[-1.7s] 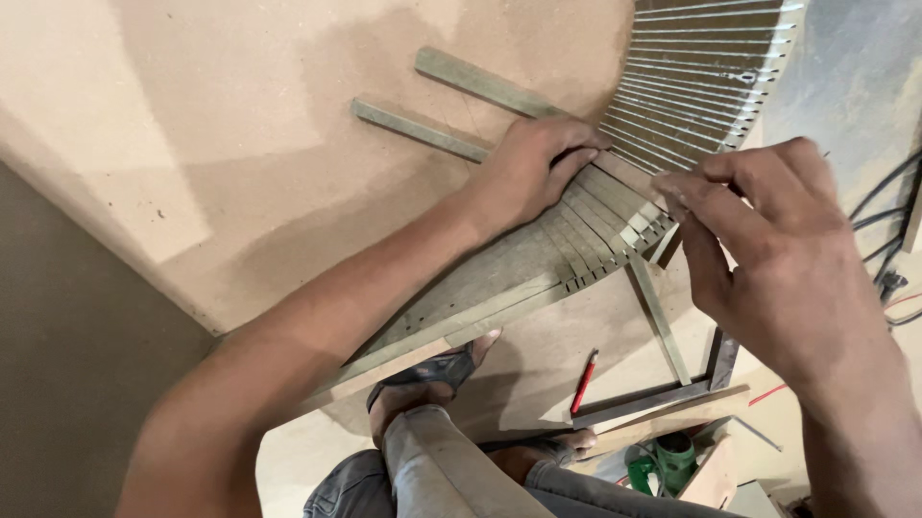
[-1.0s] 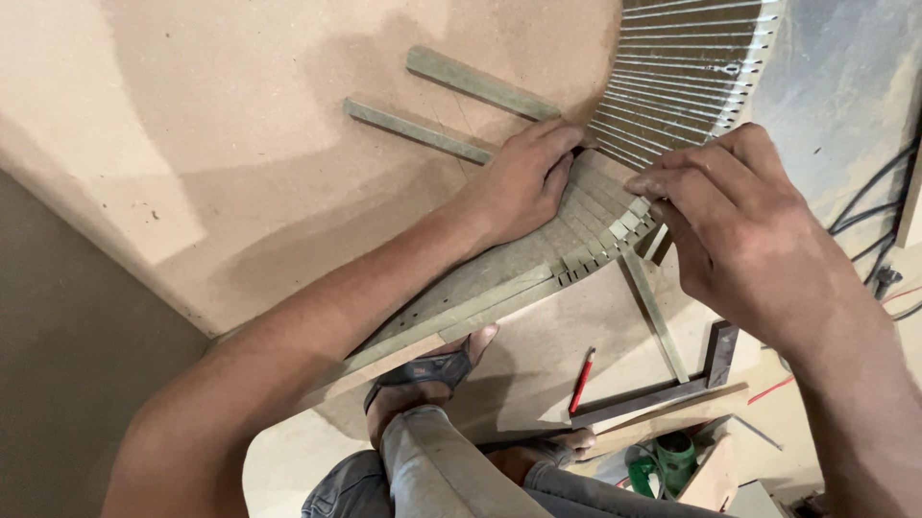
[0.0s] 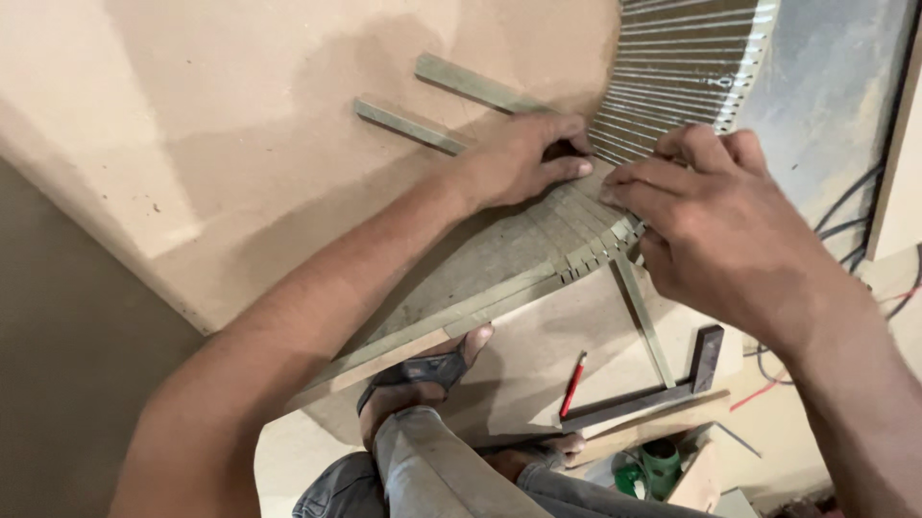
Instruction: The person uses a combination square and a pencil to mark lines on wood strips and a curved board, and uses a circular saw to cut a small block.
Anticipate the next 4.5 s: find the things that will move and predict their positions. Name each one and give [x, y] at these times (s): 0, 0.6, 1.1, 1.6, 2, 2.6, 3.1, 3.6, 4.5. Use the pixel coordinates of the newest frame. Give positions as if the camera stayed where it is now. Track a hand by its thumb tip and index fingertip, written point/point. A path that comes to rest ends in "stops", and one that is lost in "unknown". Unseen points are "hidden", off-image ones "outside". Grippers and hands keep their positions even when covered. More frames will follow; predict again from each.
short tan wood strip: [606, 176] [626, 178] [619, 196] [608, 204] [609, 203] [609, 203] [611, 158] [613, 146] [613, 149]
left hand: [590, 168]/[583, 150] [573, 160]/[589, 152] [556, 176]/[591, 163] [543, 172]/[592, 160] [537, 177]/[586, 161] [540, 180]/[583, 167] [562, 134]/[585, 132] [554, 122]/[584, 120] [598, 68]/[634, 66]
right hand: [658, 232]/[619, 192] [738, 182]/[689, 150] [738, 165]/[742, 132] [720, 180]/[726, 154] [727, 195]/[736, 176] [713, 203]/[727, 176] [709, 219]/[724, 190] [697, 251]/[708, 203] [636, 182]/[687, 182]

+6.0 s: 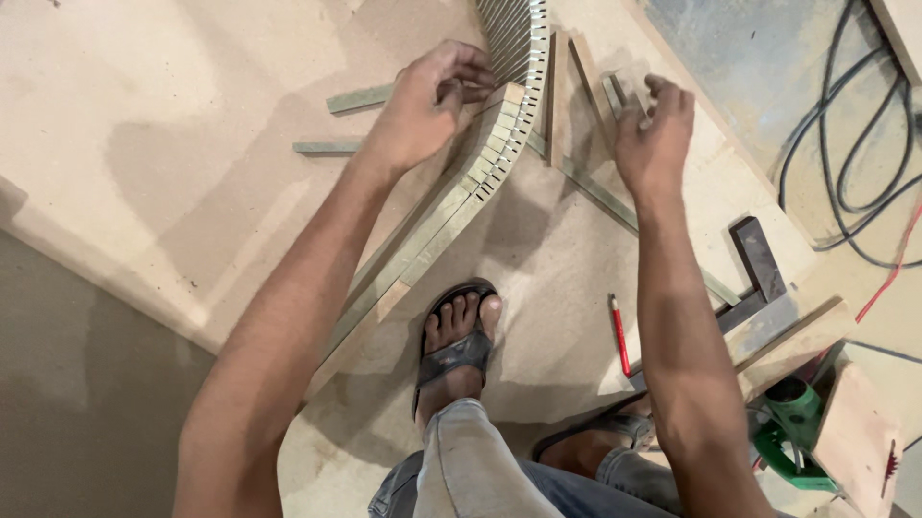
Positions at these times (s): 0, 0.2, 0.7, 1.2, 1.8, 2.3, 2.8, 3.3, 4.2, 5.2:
red pencil: [619, 335] [619, 335] [619, 335] [619, 335] [619, 335] [619, 335] [645, 329] [689, 344] [759, 327] [744, 312]
metal try square: [755, 302] [755, 302] [755, 302] [755, 302] [755, 302] [849, 288] [783, 358] [669, 316] stops
long green wood strip: [624, 214] [624, 214] [624, 214] [624, 214] [745, 239] [847, 279] outside stops
bunch of short wood strips: [596, 98] [587, 99] [593, 88] [578, 101] [576, 293] stops
left hand: [454, 94]/[490, 63] [451, 83]/[480, 50] [454, 76]/[480, 54] outside [658, 218]/[676, 202] [640, 238]/[660, 226] [657, 283]/[647, 276] [653, 324]/[658, 316] [709, 274]/[706, 262] [722, 271]/[714, 265]
right hand: [635, 105]/[652, 78] [568, 123]/[631, 98] [586, 126]/[627, 81] [563, 146]/[595, 81] [694, 279]/[726, 277] [795, 351]/[813, 363] [721, 425]/[730, 436] [678, 309]/[674, 315] [764, 295]/[754, 274] [747, 277]/[742, 256]

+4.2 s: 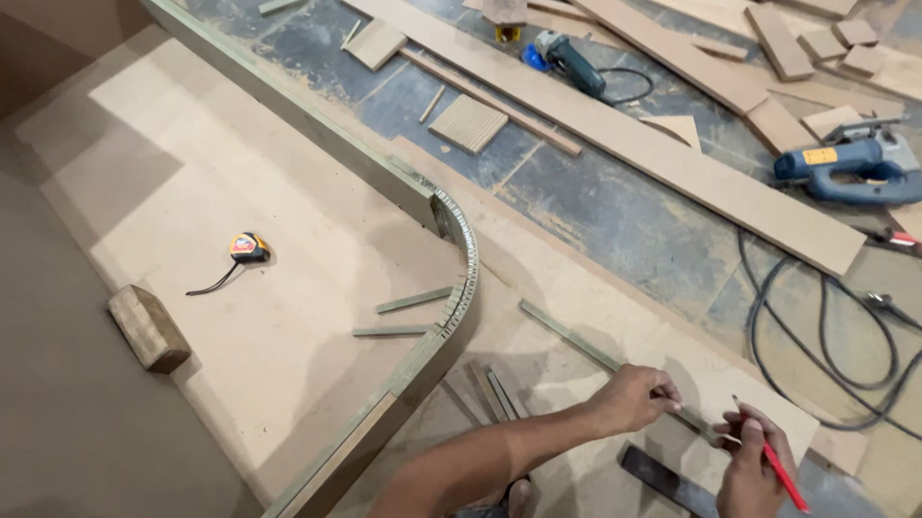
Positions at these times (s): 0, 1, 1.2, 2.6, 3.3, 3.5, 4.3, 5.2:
red pencil: [774, 460] [750, 449] [752, 445] [734, 455] [745, 444] [740, 452] [726, 444] [732, 437]
short green wood strip: hidden hidden hidden hidden hidden hidden [514, 394] [377, 316]
left hand: [677, 408]/[674, 401] [683, 400]/[682, 401] [689, 408]/[692, 402] [567, 426]/[573, 409] [511, 423]/[534, 389] [519, 422]/[526, 385] [514, 398]/[507, 388] [396, 310]/[394, 305]
right hand: [753, 423]/[742, 411] [731, 412]/[722, 397] [735, 409]/[726, 395] [726, 416]/[718, 402] [736, 408]/[729, 395] [726, 408]/[721, 396] [696, 399]/[689, 393] [691, 397]/[687, 395]

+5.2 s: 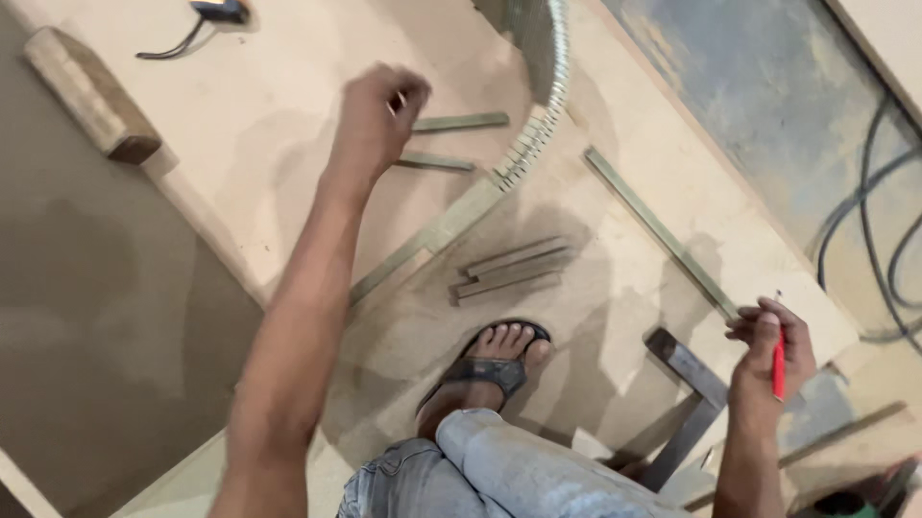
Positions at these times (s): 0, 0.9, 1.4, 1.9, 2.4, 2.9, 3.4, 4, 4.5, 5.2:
red pencil: [778, 354] [778, 357] [776, 360] [782, 361] [790, 364] [785, 363] [782, 358] [792, 359] [827, 374] [810, 404]
short green wood strip: [399, 101] [493, 54] [544, 87] [547, 90] [542, 88] [542, 88] [551, 93] hidden hidden [780, 341]
left hand: [429, 100]/[427, 90] [501, 58]/[501, 46] [538, 90]/[541, 77] [549, 81]/[551, 73] [533, 98]/[540, 90] [534, 91]/[535, 88] [538, 99]/[535, 91] [535, 97]/[525, 88] [706, 86]/[694, 77] [737, 329]/[775, 300]
right hand: [774, 316]/[763, 308] [773, 319]/[764, 309] [771, 322]/[762, 312] [777, 321]/[766, 312] [787, 324]/[776, 314] [782, 323]/[771, 313] [777, 319]/[766, 310] [787, 320]/[776, 311] [833, 339]/[824, 325] [808, 398]/[823, 378]

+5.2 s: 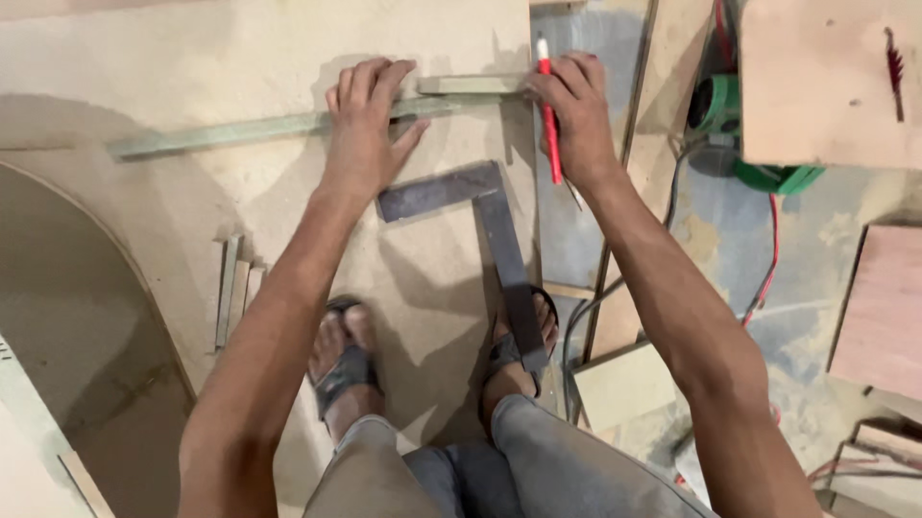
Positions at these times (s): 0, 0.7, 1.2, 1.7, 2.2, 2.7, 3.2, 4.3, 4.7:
red pencil: [549, 115] [546, 122] [576, 118] [575, 124] [585, 119] [508, 141] [501, 139] [431, 14] [424, 4]
long green wood strip: [320, 122] [326, 118] [348, 111] [341, 106] [333, 107] [330, 103] [326, 107] [298, 109] [298, 109]
short green wood strip: [473, 85] [469, 98] [500, 88] [504, 90] [497, 92] [487, 94] [479, 98] [458, 106] [459, 105]
left hand: [426, 125]/[411, 64] [442, 117]/[432, 84] [449, 115]/[451, 84] [454, 114]/[456, 86] [451, 114]/[451, 88] [452, 117]/[452, 89] [452, 131]/[454, 89] [468, 157]/[464, 97] [468, 157]/[466, 95]
right hand: [547, 106]/[533, 82] [538, 111]/[526, 90] [567, 98]/[571, 70] [566, 101]/[574, 80] [562, 95]/[574, 81] [488, 123]/[488, 97] [496, 132]/[482, 94] [416, 60]/[437, 63] [418, 42]/[442, 48]

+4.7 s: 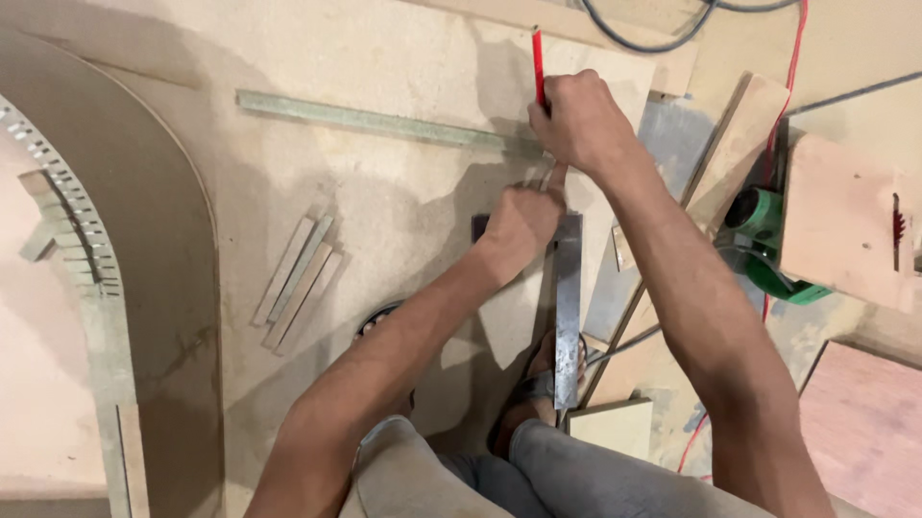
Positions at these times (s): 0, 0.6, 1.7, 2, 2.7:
red pencil: [539, 73] [600, 188] [403, 292] stops
metal try square: [569, 246] [569, 246] [585, 232] [649, 144] [615, 144]
long green wood strip: [439, 132] [439, 132] [582, 142] [604, 157] [624, 152]
short green wood strip: [547, 161] [568, 175] [429, 227] [429, 227] hidden
left hand: [542, 207]/[555, 153] [481, 211]/[499, 171] [508, 144]/[513, 122] [518, 159]/[524, 134] [575, 149]/[578, 90]
right hand: [537, 105]/[554, 113] [584, 193]/[589, 168] [596, 334]/[621, 328] [611, 242]/[619, 250] [790, 319]/[782, 296]

